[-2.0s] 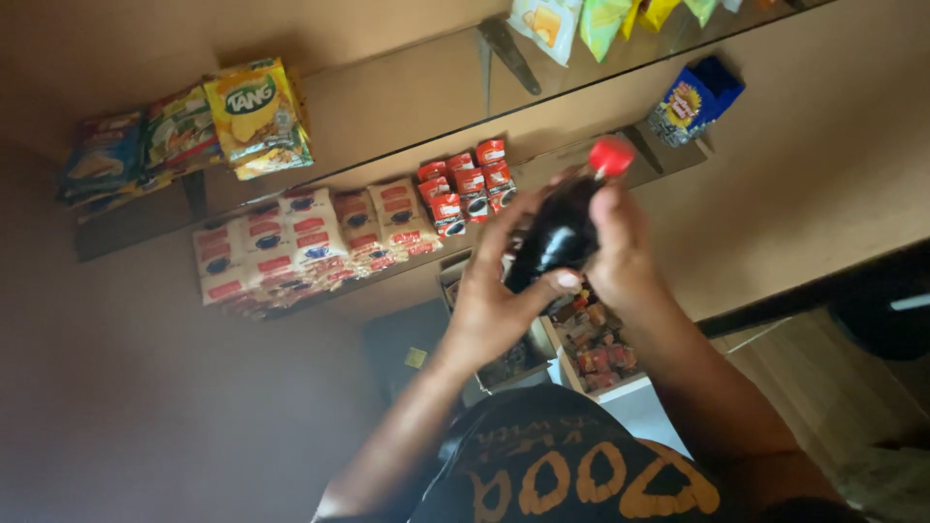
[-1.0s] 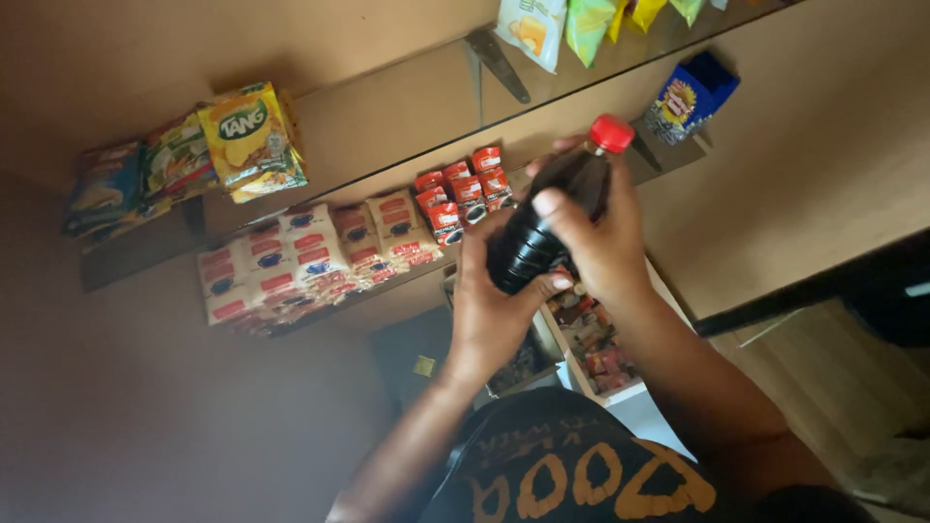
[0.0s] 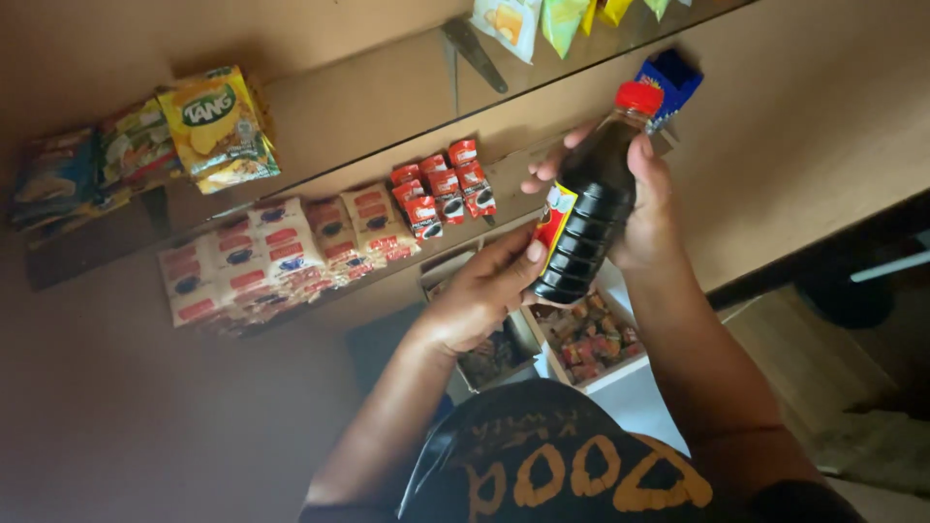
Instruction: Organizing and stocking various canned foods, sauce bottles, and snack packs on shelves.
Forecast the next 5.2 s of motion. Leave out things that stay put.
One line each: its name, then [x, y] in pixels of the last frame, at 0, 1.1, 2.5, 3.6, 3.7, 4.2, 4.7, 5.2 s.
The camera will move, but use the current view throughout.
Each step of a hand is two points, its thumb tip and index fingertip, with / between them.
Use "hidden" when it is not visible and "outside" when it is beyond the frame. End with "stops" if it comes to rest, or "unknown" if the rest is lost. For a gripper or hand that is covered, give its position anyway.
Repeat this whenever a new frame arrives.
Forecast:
red-capped Datu Puti soy sauce bottle: [589, 206] [551, 201] [535, 200] outside outside outside outside outside
left hand: [538, 251]/[563, 228] [529, 261]/[511, 195] [534, 266]/[515, 191] outside outside outside outside outside
right hand: [646, 150]/[575, 147] [601, 210]/[569, 188] [554, 247]/[542, 201] outside outside outside outside outside

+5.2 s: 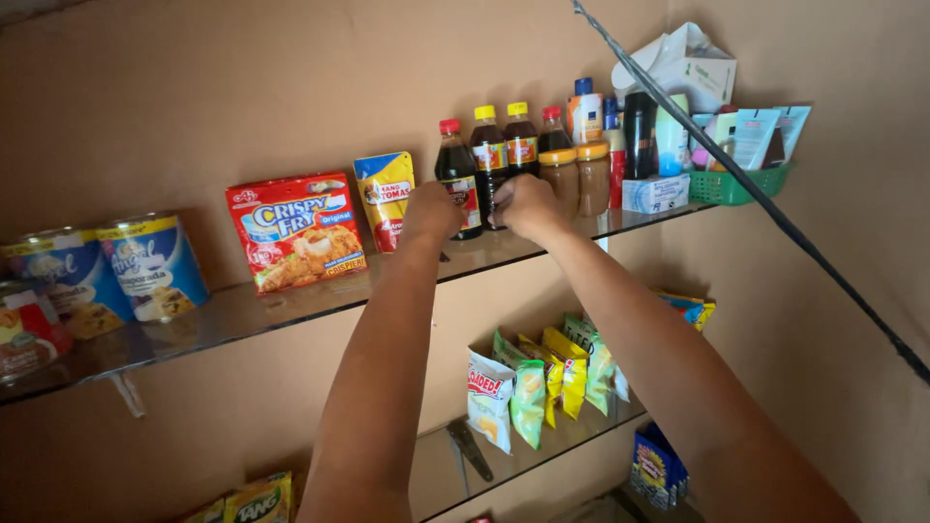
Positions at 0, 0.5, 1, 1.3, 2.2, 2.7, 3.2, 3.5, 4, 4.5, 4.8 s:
left hand: [463, 216]/[446, 207] [455, 211]/[442, 201] [456, 219]/[446, 213] [460, 233]/[448, 226] outside/[601, 514] outside outside outside outside outside outside
right hand: [493, 222]/[498, 204] [495, 220]/[504, 201] [500, 215]/[507, 202] [521, 226]/[523, 217] outside/[656, 521] outside outside outside outside outside outside

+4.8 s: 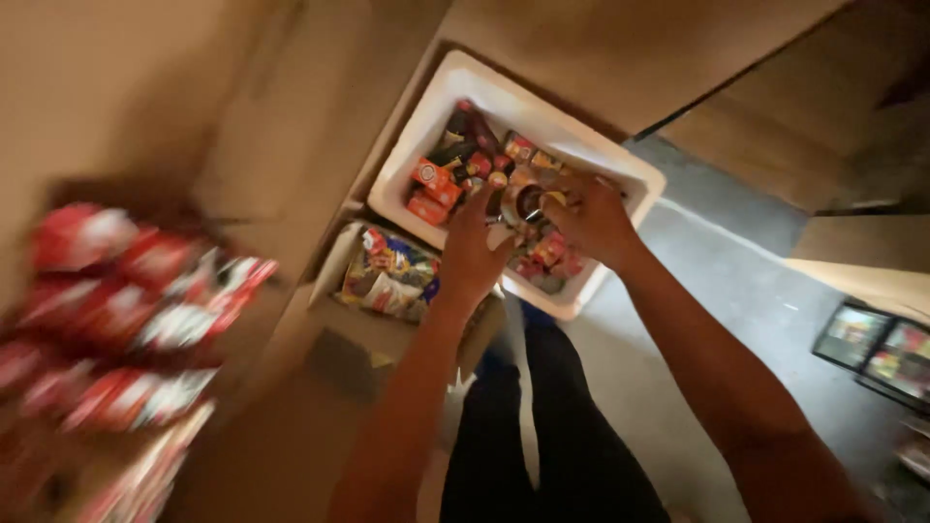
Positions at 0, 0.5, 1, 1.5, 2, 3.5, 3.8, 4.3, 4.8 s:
yellow-capped brown sauce bottle: [517, 205] outside hidden hidden hidden hidden hidden hidden hidden
left hand: [511, 234]/[489, 187] outside/[597, 431] unknown

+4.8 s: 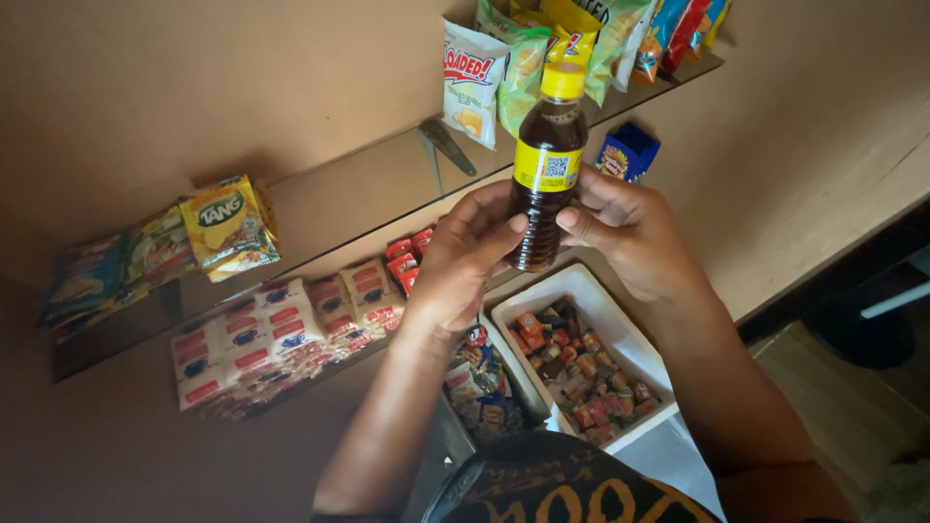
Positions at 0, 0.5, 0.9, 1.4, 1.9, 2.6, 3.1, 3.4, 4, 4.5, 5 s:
yellow-capped brown sauce bottle: [546, 174] [539, 172] [531, 162] [521, 164] [533, 172] [546, 179] [524, 194] [509, 224] [482, 273] [501, 300] [496, 302]
left hand: [520, 222]/[520, 186] [513, 220]/[515, 184] [505, 214]/[509, 181] [494, 207]/[508, 190] [515, 224]/[496, 183] [492, 235]/[490, 197] [510, 263]/[469, 217] [515, 283]/[478, 231] [515, 303]/[481, 244] [524, 359]/[525, 291] [523, 365]/[525, 299]
right hand: [563, 216]/[550, 167] [555, 214]/[545, 162] [555, 205]/[546, 148] [544, 198]/[539, 155] [534, 212]/[525, 179] [556, 205]/[535, 158] [554, 228]/[539, 185] [533, 246]/[513, 202] [491, 291]/[482, 233] [490, 276]/[483, 247] [488, 241]/[469, 222]

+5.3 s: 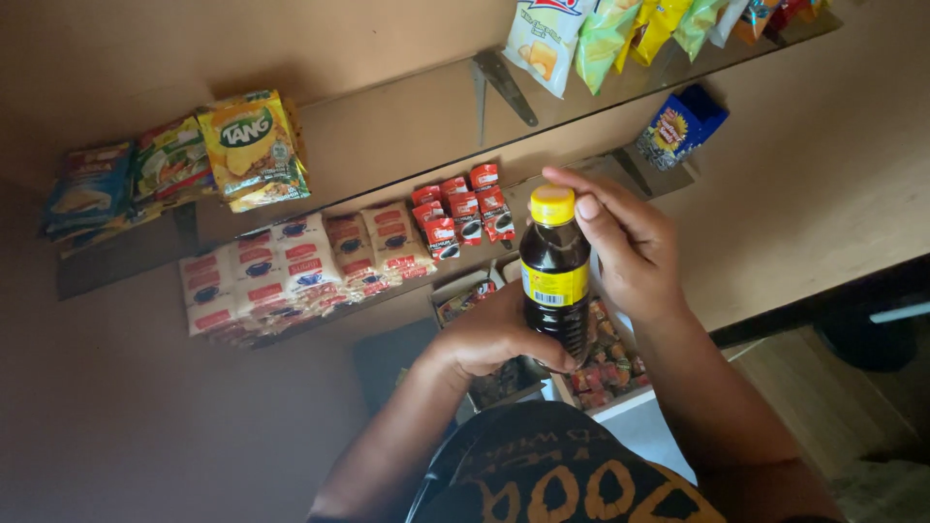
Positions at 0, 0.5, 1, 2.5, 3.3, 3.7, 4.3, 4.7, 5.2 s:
yellow-capped brown sauce bottle: [555, 283] [545, 238] [548, 199] outside outside outside outside outside hidden
left hand: [568, 365]/[586, 305] [571, 325]/[560, 258] [506, 222]/[546, 220] [765, 64]/outside outside outside outside outside outside
right hand: [583, 205]/[554, 175] [574, 217]/[561, 159] [565, 242]/[570, 165] [830, 86]/outside outside outside outside outside outside

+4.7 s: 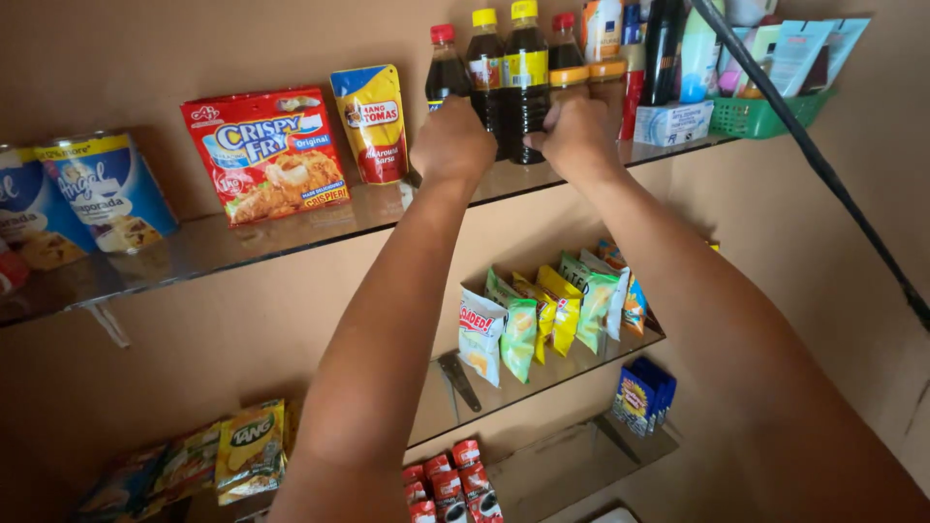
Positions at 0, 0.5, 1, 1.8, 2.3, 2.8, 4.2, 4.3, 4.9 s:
left hand: [478, 136]/[461, 117] [500, 153]/[492, 157] [603, 462]/[597, 461] outside outside outside [482, 507]/[505, 505] [473, 509]/[493, 505] [425, 493]/[450, 455]
right hand: [526, 139]/[547, 132] [555, 157]/[567, 157] [630, 472]/[641, 475] outside outside outside outside/[486, 502] outside/[480, 499] outside/[471, 485]

